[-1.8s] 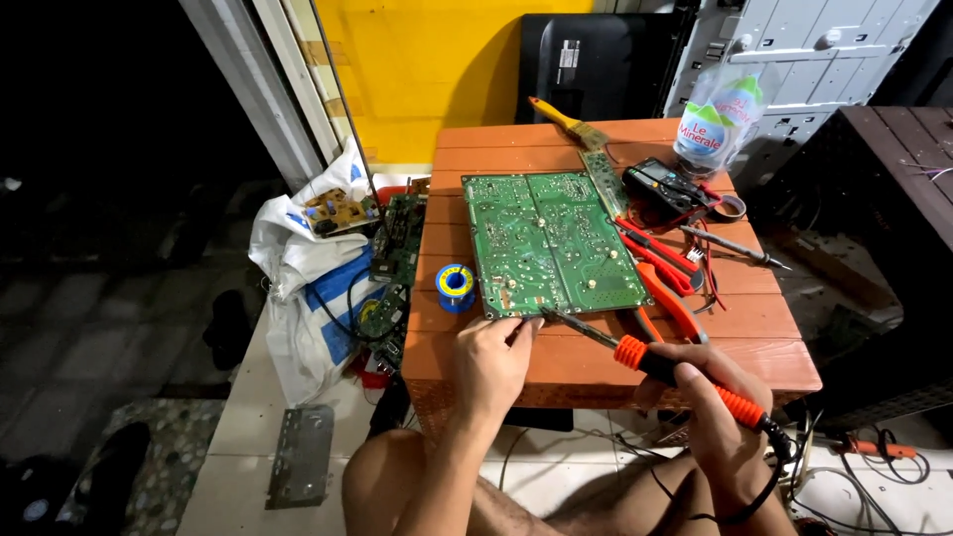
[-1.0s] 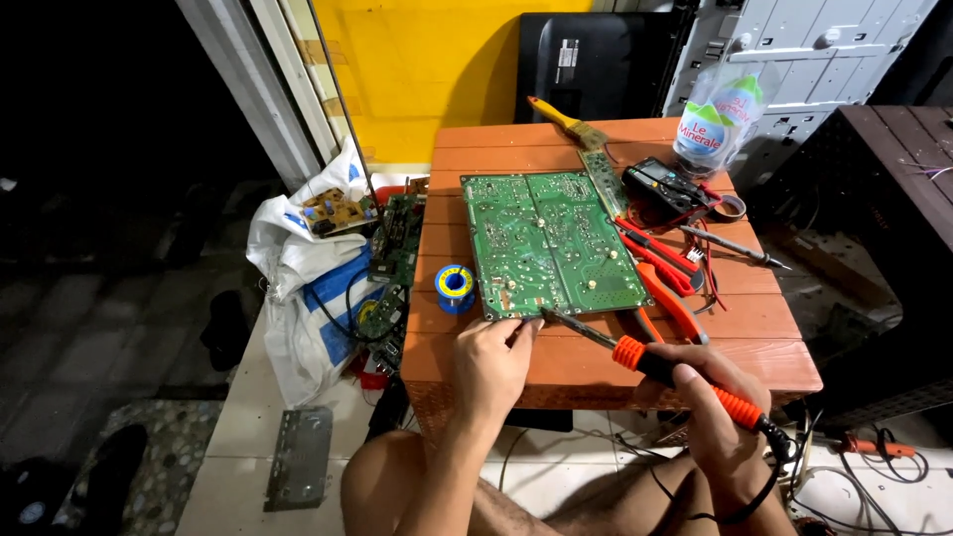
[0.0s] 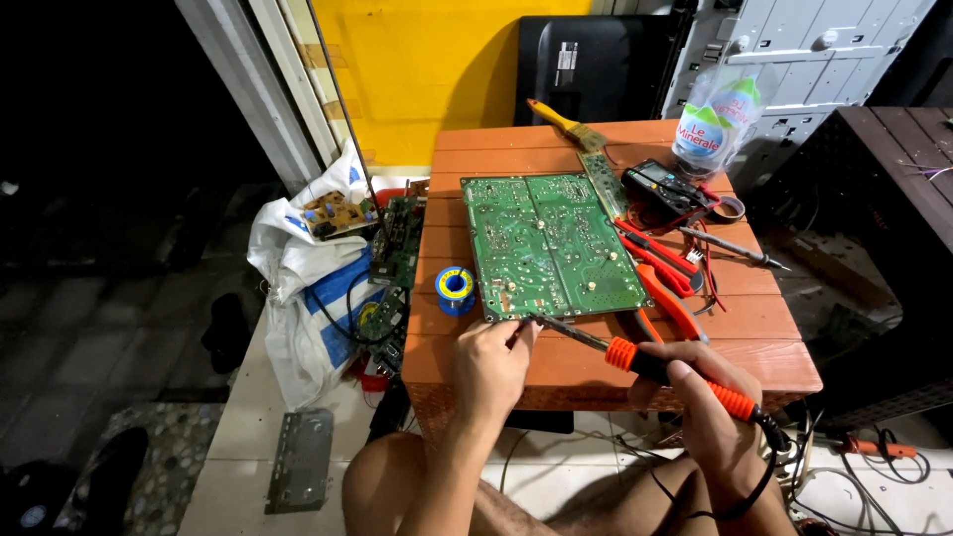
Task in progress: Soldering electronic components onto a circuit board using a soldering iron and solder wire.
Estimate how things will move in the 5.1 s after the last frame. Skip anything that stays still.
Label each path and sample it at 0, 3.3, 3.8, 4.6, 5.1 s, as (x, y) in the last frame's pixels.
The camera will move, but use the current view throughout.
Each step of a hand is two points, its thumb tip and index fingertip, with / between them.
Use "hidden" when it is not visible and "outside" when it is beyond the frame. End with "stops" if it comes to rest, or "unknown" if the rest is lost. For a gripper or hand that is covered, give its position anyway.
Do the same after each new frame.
orange and black soldering iron: (648, 366) (593, 351) (616, 343) (662, 361) (670, 319)
right hand: (675, 369)/(641, 353) outside outside (690, 367)/(655, 348) (671, 343)/(662, 304)

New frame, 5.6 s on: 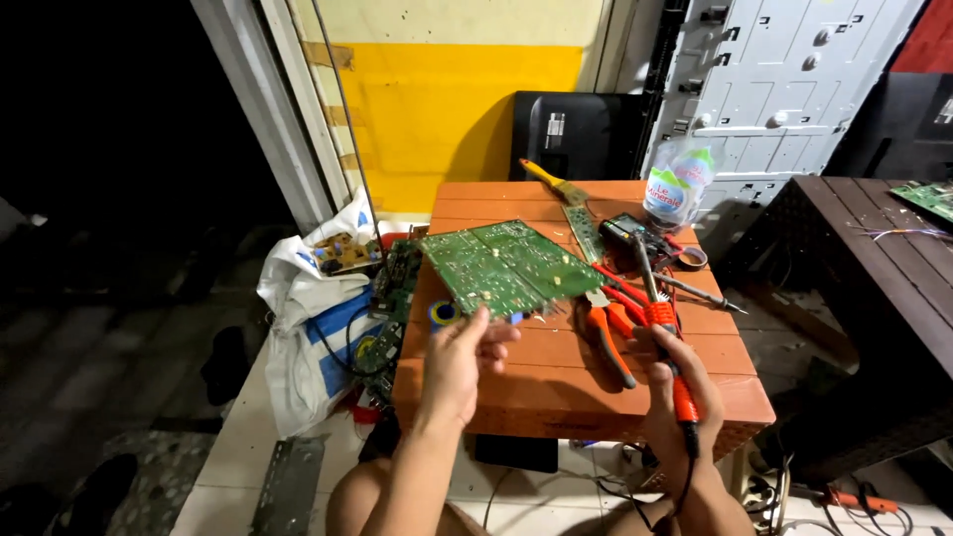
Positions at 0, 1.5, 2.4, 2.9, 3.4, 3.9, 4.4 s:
orange and black soldering iron: (667, 342) (517, 284) (525, 279) (520, 290) (516, 293) (513, 297) (543, 295)
large green circuit board: (506, 266) (447, 274) (451, 271) (453, 275) (452, 276) (454, 278) (468, 270)
left hand: (485, 311)/(505, 325) (443, 330)/(470, 344) (481, 333)/(479, 333) (473, 333)/(466, 335) (468, 343)/(436, 350) (468, 346)/(436, 312) (470, 338)/(444, 302)
right hand: (659, 365)/(654, 330) (513, 315)/(500, 277) (505, 315)/(507, 269) (500, 328)/(502, 282) (497, 331)/(498, 289) (496, 336)/(494, 290) (530, 319)/(521, 285)

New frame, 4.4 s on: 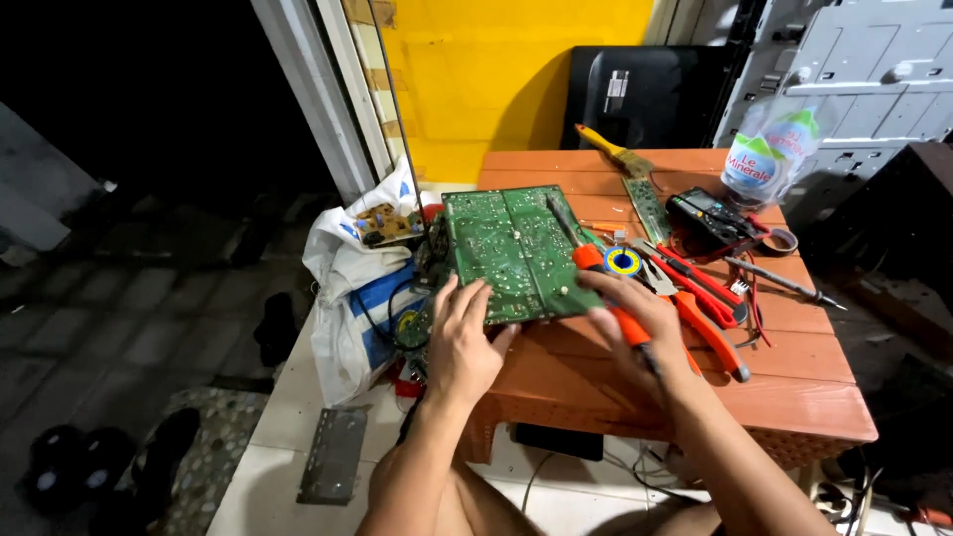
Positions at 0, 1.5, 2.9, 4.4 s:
orange and black soldering iron: (603, 286) (610, 353) (633, 316) (627, 258)
right hand: (588, 313)/(578, 274) (625, 354)/(605, 343) (657, 321)/(634, 307) (631, 260)/(624, 248)

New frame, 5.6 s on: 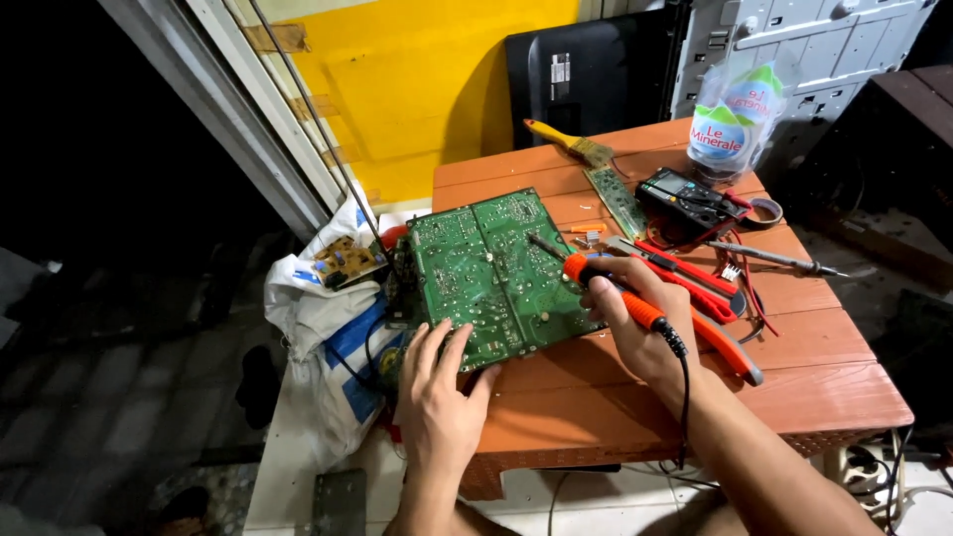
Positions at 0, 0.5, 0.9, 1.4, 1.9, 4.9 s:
orange and black soldering iron: (594, 278) (590, 280) (585, 284) (560, 291) (540, 295) (577, 290)
left hand: (493, 365)/(467, 327) (493, 366)/(463, 326) (493, 366)/(460, 326) (493, 361)/(427, 317) (479, 362)/(413, 321) unknown
right hand: (599, 281)/(589, 270) (593, 286)/(585, 274) (587, 290)/(577, 277) (544, 330)/(537, 289) (578, 329)/(522, 293) (578, 337)/(553, 278)

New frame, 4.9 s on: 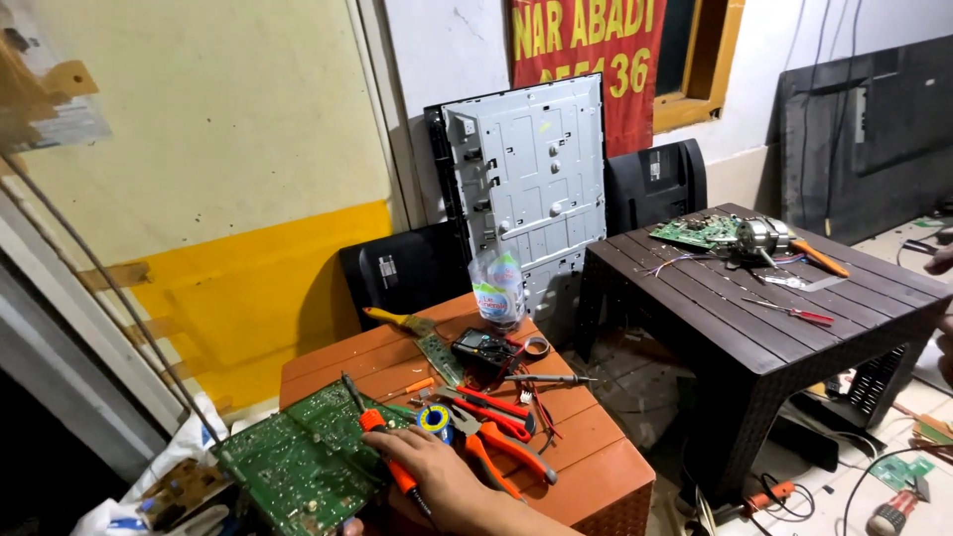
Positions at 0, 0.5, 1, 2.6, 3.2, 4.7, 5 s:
orange and black soldering iron: (384, 444) (390, 442) (388, 453) (391, 460) (417, 497) (444, 525) (441, 526)
right hand: (392, 485)/(362, 438) (402, 480)/(367, 434) (390, 488)/(366, 446) (382, 495)/(370, 458) (425, 492)/(411, 483) (453, 518)/(439, 516) (450, 520)/(437, 517)

